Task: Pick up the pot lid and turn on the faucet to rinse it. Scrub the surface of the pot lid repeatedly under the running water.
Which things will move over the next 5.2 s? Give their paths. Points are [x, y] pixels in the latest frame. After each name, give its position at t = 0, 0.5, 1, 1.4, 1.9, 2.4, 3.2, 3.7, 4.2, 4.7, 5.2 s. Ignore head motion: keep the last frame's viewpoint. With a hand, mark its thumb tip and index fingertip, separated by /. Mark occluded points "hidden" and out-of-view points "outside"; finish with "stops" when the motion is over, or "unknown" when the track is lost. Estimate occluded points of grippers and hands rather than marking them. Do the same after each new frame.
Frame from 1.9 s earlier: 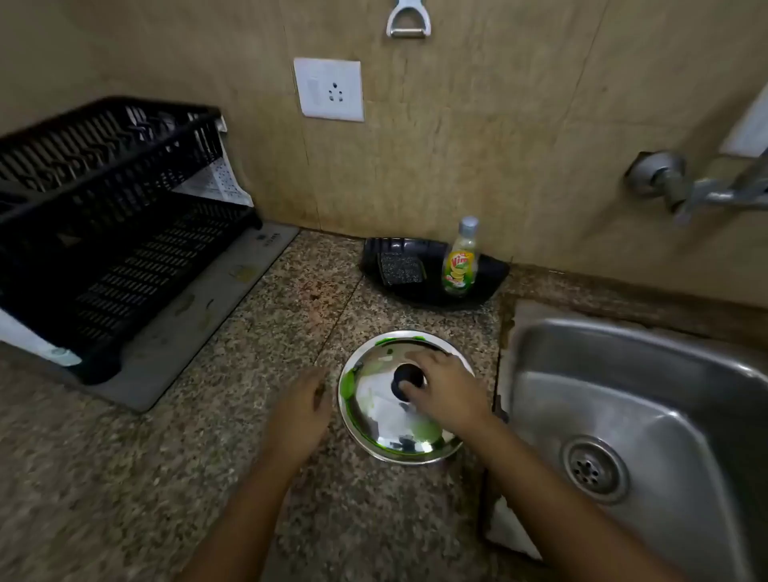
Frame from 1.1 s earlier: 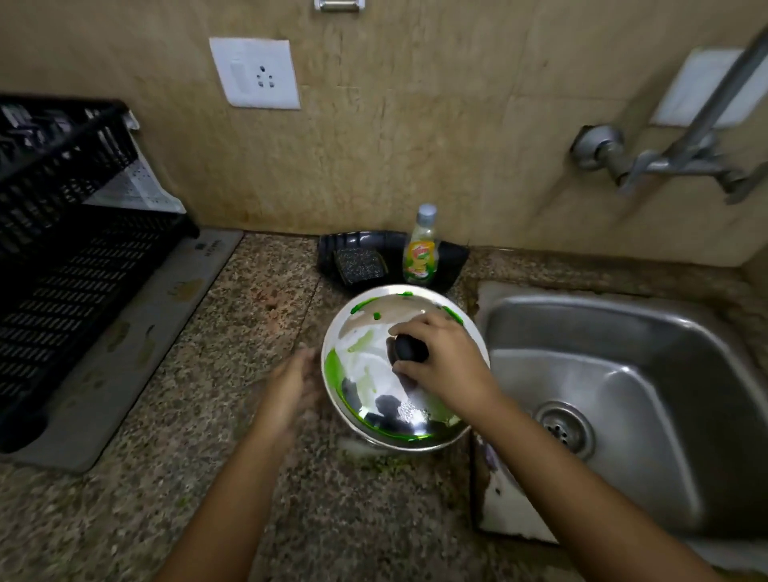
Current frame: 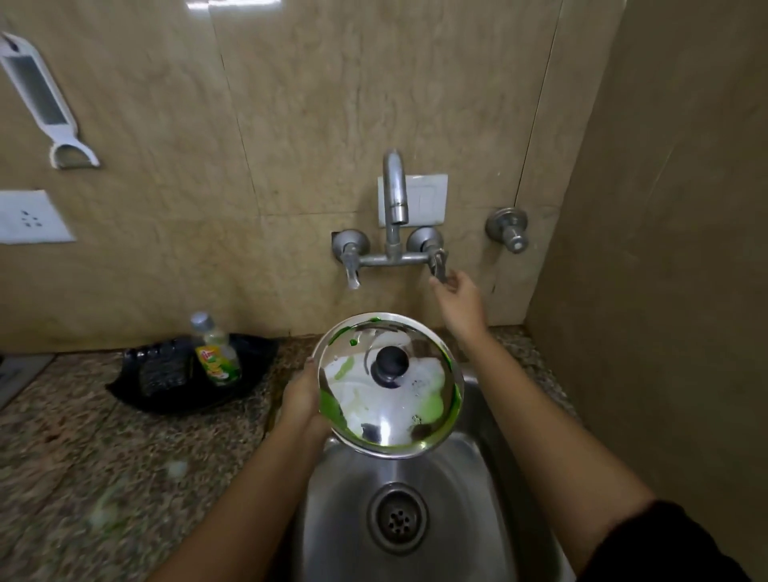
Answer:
steel pot lid with black knob: [389, 384] [388, 377] [386, 364] [384, 362] [383, 360] [404, 376] [403, 355] [381, 355] [377, 369] [401, 379] [401, 383]
left hand: [318, 355]/[341, 362] [310, 354]/[333, 362] [314, 345]/[334, 354] [315, 345]/[333, 351] [321, 347]/[334, 357] [339, 348]/[359, 353] [335, 331]/[358, 342] [318, 340]/[332, 346] [313, 351]/[329, 359] [329, 352]/[357, 365] [336, 353]/[355, 362]
right hand: [429, 280]/[435, 276] [439, 247]/[428, 272] [434, 258]/[428, 274] [445, 249]/[433, 277] [387, 393]/[379, 355] [390, 334]/[407, 317] [386, 402]/[360, 373] [403, 378]/[410, 339] [434, 388]/[424, 353] [352, 406]/[339, 372] [391, 329]/[385, 320]

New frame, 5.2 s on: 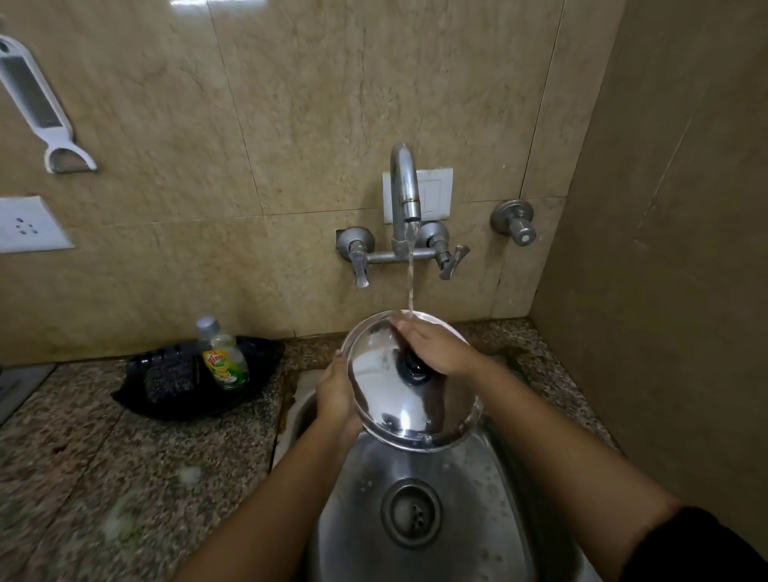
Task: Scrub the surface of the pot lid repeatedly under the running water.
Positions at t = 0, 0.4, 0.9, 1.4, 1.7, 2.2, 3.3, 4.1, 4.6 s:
steel pot lid with black knob: [412, 380] [397, 374] [404, 415] [404, 419] [414, 394] [427, 387] [428, 399] [406, 392] [408, 373]
left hand: [344, 353]/[362, 361] [327, 353]/[349, 362] [313, 402]/[347, 416] [339, 394]/[361, 402] [342, 368]/[369, 384] [350, 361]/[378, 376] [369, 348]/[384, 361] [368, 348]/[369, 346] [366, 347]/[369, 345]
right hand: [399, 326]/[391, 318] [396, 448]/[372, 405] [424, 379]/[418, 364] [433, 385]/[453, 360] [368, 408]/[357, 367] [364, 395]/[355, 355] [383, 305]/[388, 323] [405, 309]/[400, 318] [413, 291]/[405, 293]

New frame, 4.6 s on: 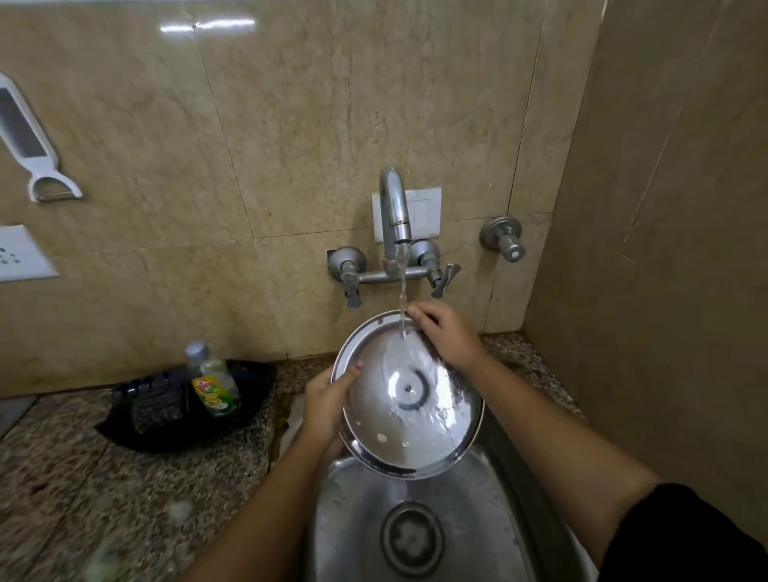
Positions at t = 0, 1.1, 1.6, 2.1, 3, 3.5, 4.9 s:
steel pot lid with black knob: [408, 394] [406, 410] [412, 422] [411, 418] [417, 408] [413, 407] [414, 381]
left hand: [364, 368]/[367, 366] [381, 377]/[378, 371] [384, 370]/[386, 363] [383, 369]/[385, 361] [379, 366]/[381, 366] [361, 353]/[374, 366] [341, 346]/[364, 361]
right hand: [410, 310]/[402, 312] [372, 337]/[371, 338] [360, 349]/[362, 351] [365, 343]/[359, 336] [409, 323]/[401, 319] [447, 326]/[443, 334] [398, 346]/[420, 309]

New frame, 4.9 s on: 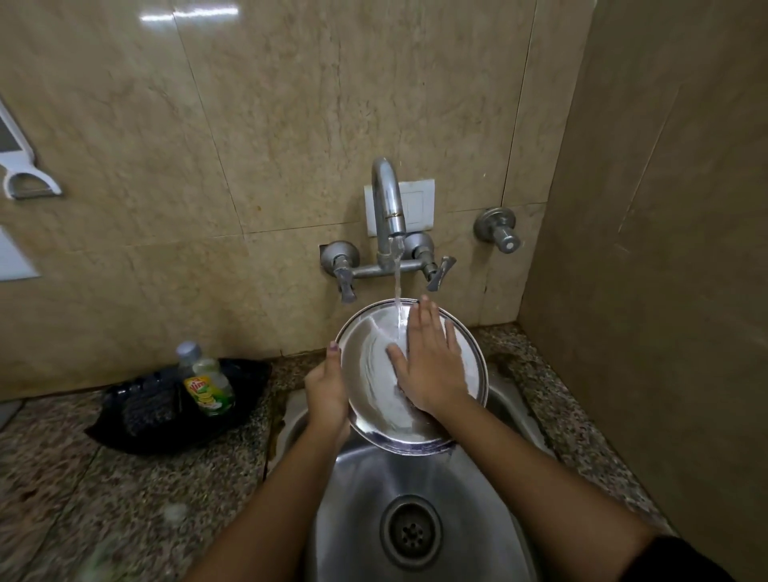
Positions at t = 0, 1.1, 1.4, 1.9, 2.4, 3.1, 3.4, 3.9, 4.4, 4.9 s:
steel pot lid with black knob: [410, 376] [413, 406] [411, 403] [410, 404] [425, 382] [417, 382] [403, 383] [426, 383] [417, 388] [413, 386]
left hand: [336, 343]/[360, 357] [386, 361]/[383, 352] [383, 351]/[383, 347] [381, 344]/[383, 345] [355, 336]/[378, 351] [342, 340]/[365, 353] [333, 344]/[355, 363] [355, 351]/[356, 346] [363, 332]/[370, 352] [359, 326]/[369, 346]
right hand: [394, 341]/[416, 303] [375, 320]/[368, 321] [389, 319]/[380, 315] [375, 318]/[371, 322] [363, 358]/[367, 314] [349, 383]/[345, 336] [417, 451]/[388, 403] [455, 328]/[452, 350] [451, 318]/[452, 341] [395, 306]/[382, 284]

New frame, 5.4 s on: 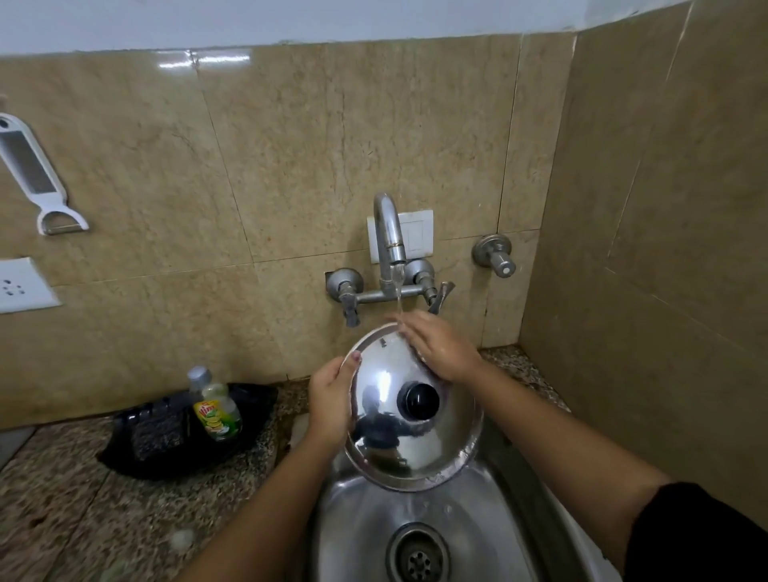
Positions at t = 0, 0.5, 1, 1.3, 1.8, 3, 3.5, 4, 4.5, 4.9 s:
steel pot lid with black knob: [412, 406] [405, 417] [397, 390] [407, 436] [409, 404] [405, 398] [388, 400] [392, 394] [421, 404] [417, 414]
left hand: [355, 354]/[363, 372] [377, 350]/[380, 369] [341, 354]/[354, 368] [383, 372]/[386, 380] [367, 347]/[374, 361] [360, 362]/[364, 370] [335, 364]/[336, 377] [329, 373]/[339, 391] [335, 365]/[375, 380] [365, 366]/[379, 375]
right hand: [403, 327]/[388, 316] [380, 340]/[373, 333] [453, 341]/[441, 347] [407, 353]/[404, 359] [406, 323]/[397, 306] [444, 333]/[434, 332] [438, 346]/[425, 351] [435, 400]/[432, 348] [447, 359]/[446, 342] [426, 337]/[422, 329]

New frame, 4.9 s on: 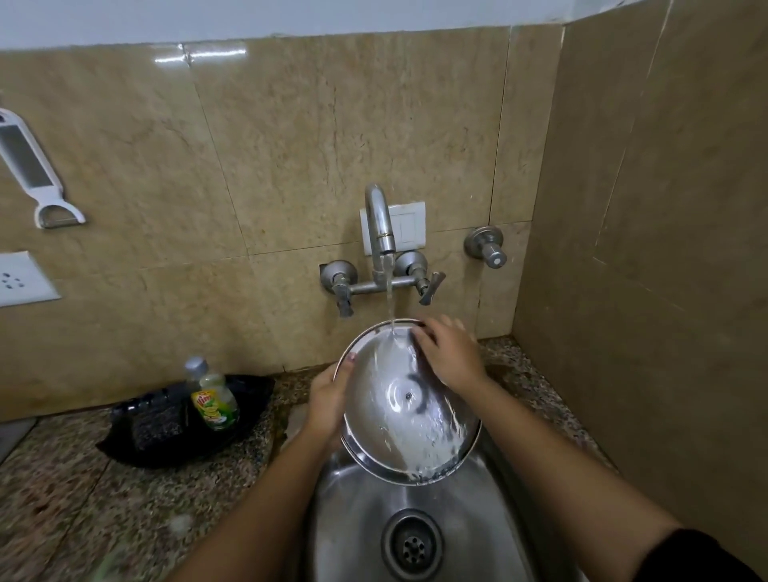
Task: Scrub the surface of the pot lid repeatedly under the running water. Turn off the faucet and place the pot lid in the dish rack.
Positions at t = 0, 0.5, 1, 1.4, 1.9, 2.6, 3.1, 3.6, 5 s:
steel pot lid with black knob: [408, 401] [406, 416] [380, 390] [386, 374] [417, 381] [378, 383] [364, 386] [304, 376] outside
left hand: [357, 354]/[371, 363] [379, 361]/[381, 367] [332, 367]/[338, 372] [309, 364]/[339, 369] [360, 350]/[368, 361] [311, 345]/[324, 354] [285, 377]/[303, 385] [201, 392]/[223, 387] outside
right hand: [417, 326]/[414, 318] [376, 338]/[370, 339] [448, 396]/[422, 369] [421, 360]/[419, 349] [452, 331]/[447, 322] [425, 285]/[429, 278] [425, 349]/[412, 348] [364, 323]/[352, 327] outside

